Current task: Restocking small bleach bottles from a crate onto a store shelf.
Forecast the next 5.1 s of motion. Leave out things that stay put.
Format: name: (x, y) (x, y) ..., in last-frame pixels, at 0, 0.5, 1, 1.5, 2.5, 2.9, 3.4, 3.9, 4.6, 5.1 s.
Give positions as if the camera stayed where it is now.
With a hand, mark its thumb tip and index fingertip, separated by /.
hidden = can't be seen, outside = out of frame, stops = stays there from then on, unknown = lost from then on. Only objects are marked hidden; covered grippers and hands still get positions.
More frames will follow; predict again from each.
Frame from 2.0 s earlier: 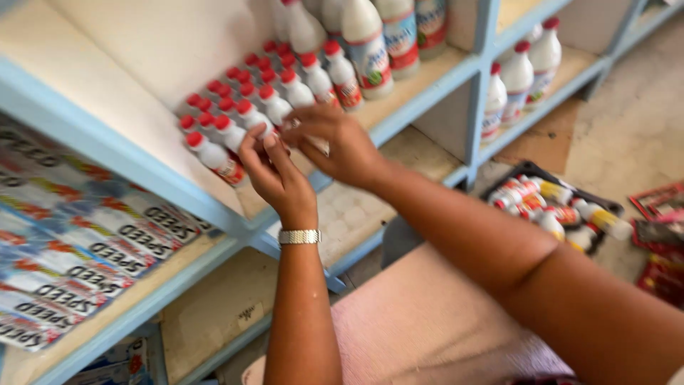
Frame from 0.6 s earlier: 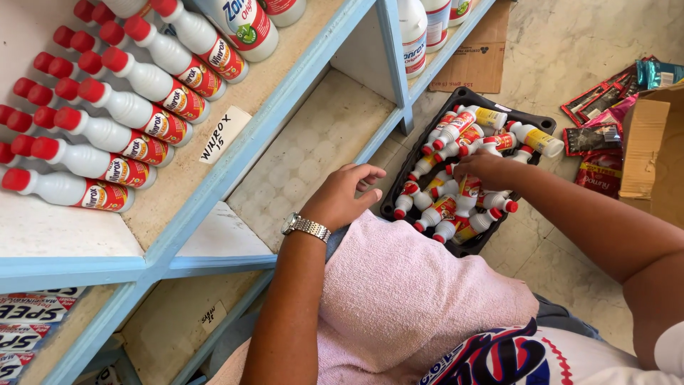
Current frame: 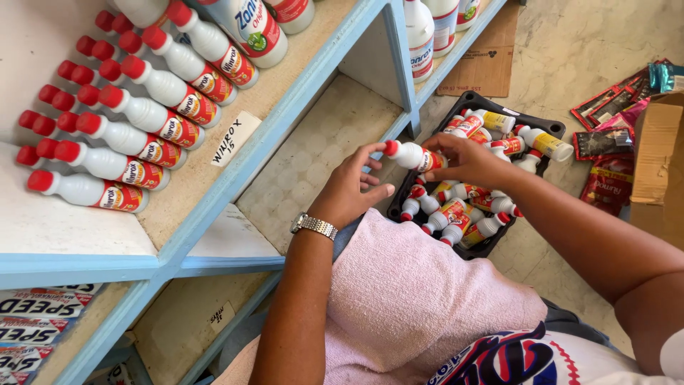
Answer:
small white bleach bottle with red cap: (415, 157) (391, 155) (377, 141) (266, 154) (107, 188) (112, 187) (112, 189) (97, 195) (95, 202) (98, 201)
left hand: (391, 193)/(389, 155) (388, 164)/(363, 127) (385, 164)/(357, 120) (264, 163)/(239, 134) (107, 186)/(62, 188) (112, 188)/(70, 196) (138, 188)/(80, 215) (134, 189)/(82, 215) (142, 188)/(103, 211) (121, 199)/(110, 177)
right hand: (428, 179)/(420, 156) (413, 181)/(396, 155) (397, 173)/(390, 143) (300, 193)/(289, 155) (139, 211)/(142, 179) (145, 211)/(136, 179) (157, 193)/(142, 177) (163, 205)/(135, 187) (168, 224)/(127, 201) (141, 173)/(80, 149)

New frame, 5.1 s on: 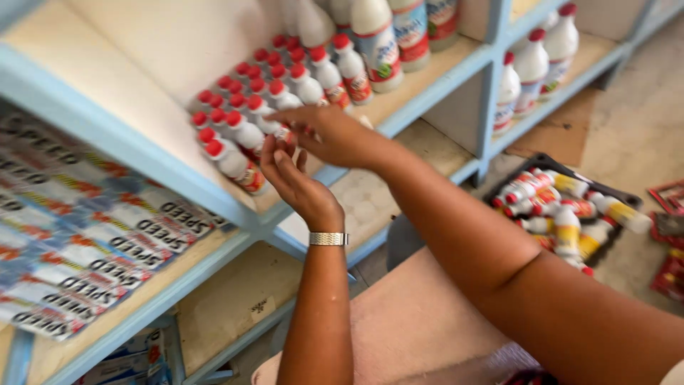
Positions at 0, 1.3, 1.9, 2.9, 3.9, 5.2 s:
small white bleach bottle with red cap: hidden hidden (500, 201) (488, 175) (356, 147) (264, 151)
left hand: (279, 156)/(270, 142) (467, 201)/(469, 186) (467, 200)/(471, 182) (467, 157)/(459, 153) (355, 126)/(338, 104) (268, 154)/(236, 135)
right hand: (298, 142)/(269, 116) (541, 236)/(550, 207) (516, 209)/(504, 198) (511, 190)/(493, 178) (375, 189)/(368, 155) (292, 177)/(291, 151)

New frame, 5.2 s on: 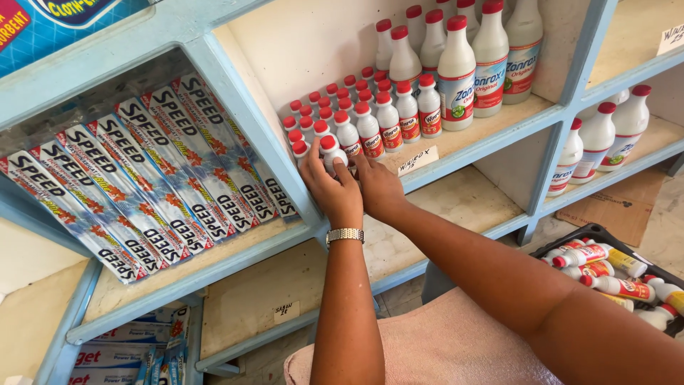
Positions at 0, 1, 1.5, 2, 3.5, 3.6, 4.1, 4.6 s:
small white bleach bottle with red cap: hidden hidden hidden hidden (567, 291) (570, 286) (558, 269) (567, 244)
left hand: (337, 160)/(317, 139) (340, 175)/(334, 163) (351, 169)/(346, 166) (488, 185)/(495, 181) (550, 260)/(561, 255) (548, 258)/(559, 252) (549, 254)/(562, 236) (577, 235)/(575, 210)
right hand: (349, 185)/(353, 163) (349, 181)/(356, 168) (362, 190)/(357, 156) (494, 217)/(486, 188) (576, 308)/(577, 292) (575, 301)/(573, 289) (565, 285)/(549, 267) (569, 271)/(553, 244)

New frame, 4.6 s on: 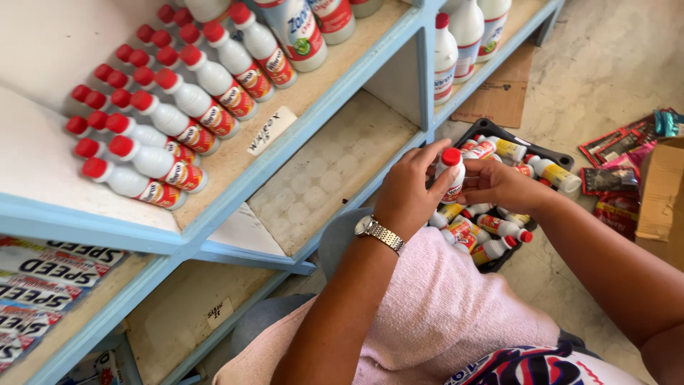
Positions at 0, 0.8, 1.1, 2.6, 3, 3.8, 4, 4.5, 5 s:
small white bleach bottle with red cap: (450, 176) (349, 150) (277, 154) (163, 155) (163, 148) stops
small white bleach bottle with red cap: (518, 169) (518, 169) (518, 169) (518, 169) (518, 169) (518, 169) (518, 169) (508, 177) (499, 184)
left hand: (453, 170)/(447, 141) (358, 152)/(322, 99) (284, 162)/(243, 102) (174, 170)/(112, 146) (188, 179)/(119, 145) (190, 169)/(138, 147) (239, 155)/(221, 133) (383, 171)/(396, 146) (393, 186)/(400, 162)
right hand: (460, 198)/(443, 174) (370, 184)/(358, 159) (298, 192)/(292, 164) (201, 179)/(193, 148) (216, 180)/(193, 156) (209, 172)/(184, 157) (267, 143)/(248, 127) (464, 174)/(459, 165) (512, 199)/(510, 176)

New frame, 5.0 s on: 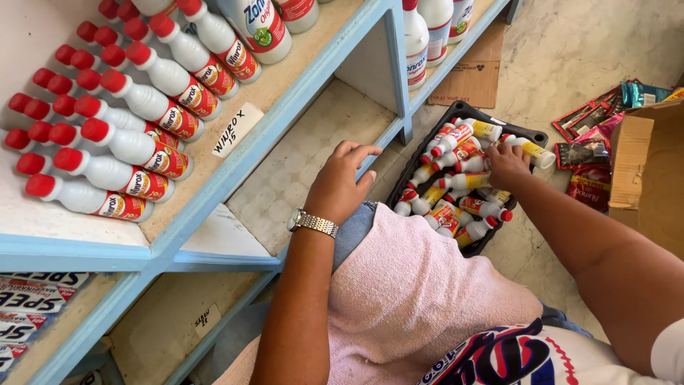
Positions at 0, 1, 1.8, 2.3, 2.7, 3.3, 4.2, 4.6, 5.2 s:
small white bleach bottle with red cap: (477, 164) (434, 167) (374, 150) (250, 137) (108, 150) (126, 168) (132, 148) (130, 145) (135, 139)
left hand: (373, 174)/(378, 150) (376, 176)/(376, 155) (364, 136)/(348, 108) (247, 129)/(216, 96) (147, 141)/(97, 118) (137, 148)/(92, 126) (195, 174)/(104, 125) (199, 171)/(105, 127) (195, 161)/(168, 150)
right hand: (490, 177)/(487, 154) (452, 174)/(439, 168) (401, 166)/(385, 141) (318, 140)/(296, 96) (209, 130)/(170, 91) (207, 150)/(197, 130) (205, 146)/(196, 117) (203, 147)/(196, 119) (200, 142)/(207, 119)

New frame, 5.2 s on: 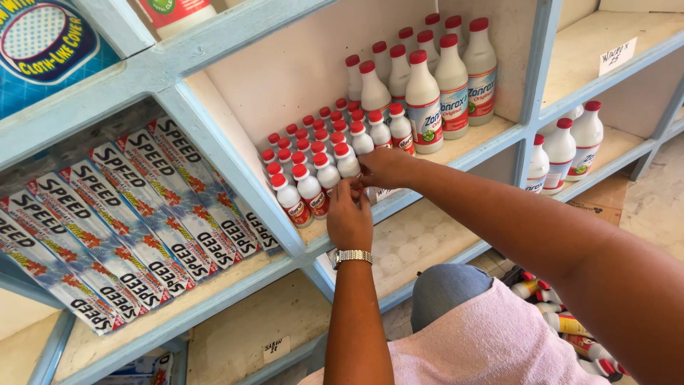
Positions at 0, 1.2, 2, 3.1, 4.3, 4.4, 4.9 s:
small white bleach bottle with yellow and red label: hidden hidden hidden (563, 330) (528, 280) (524, 277) (511, 245)
left hand: (362, 192)/(352, 179) (371, 190)/(367, 193) (371, 192)/(367, 196) (524, 279)/(516, 265) (513, 283)/(519, 261) (513, 276)/(516, 260) (501, 222)/(499, 211)
right hand: (360, 183)/(368, 171) (367, 185)/(374, 175) (393, 160)/(386, 143) (567, 344)/(577, 315) (541, 300)/(524, 281) (538, 297)/(520, 277) (525, 265)/(510, 249)

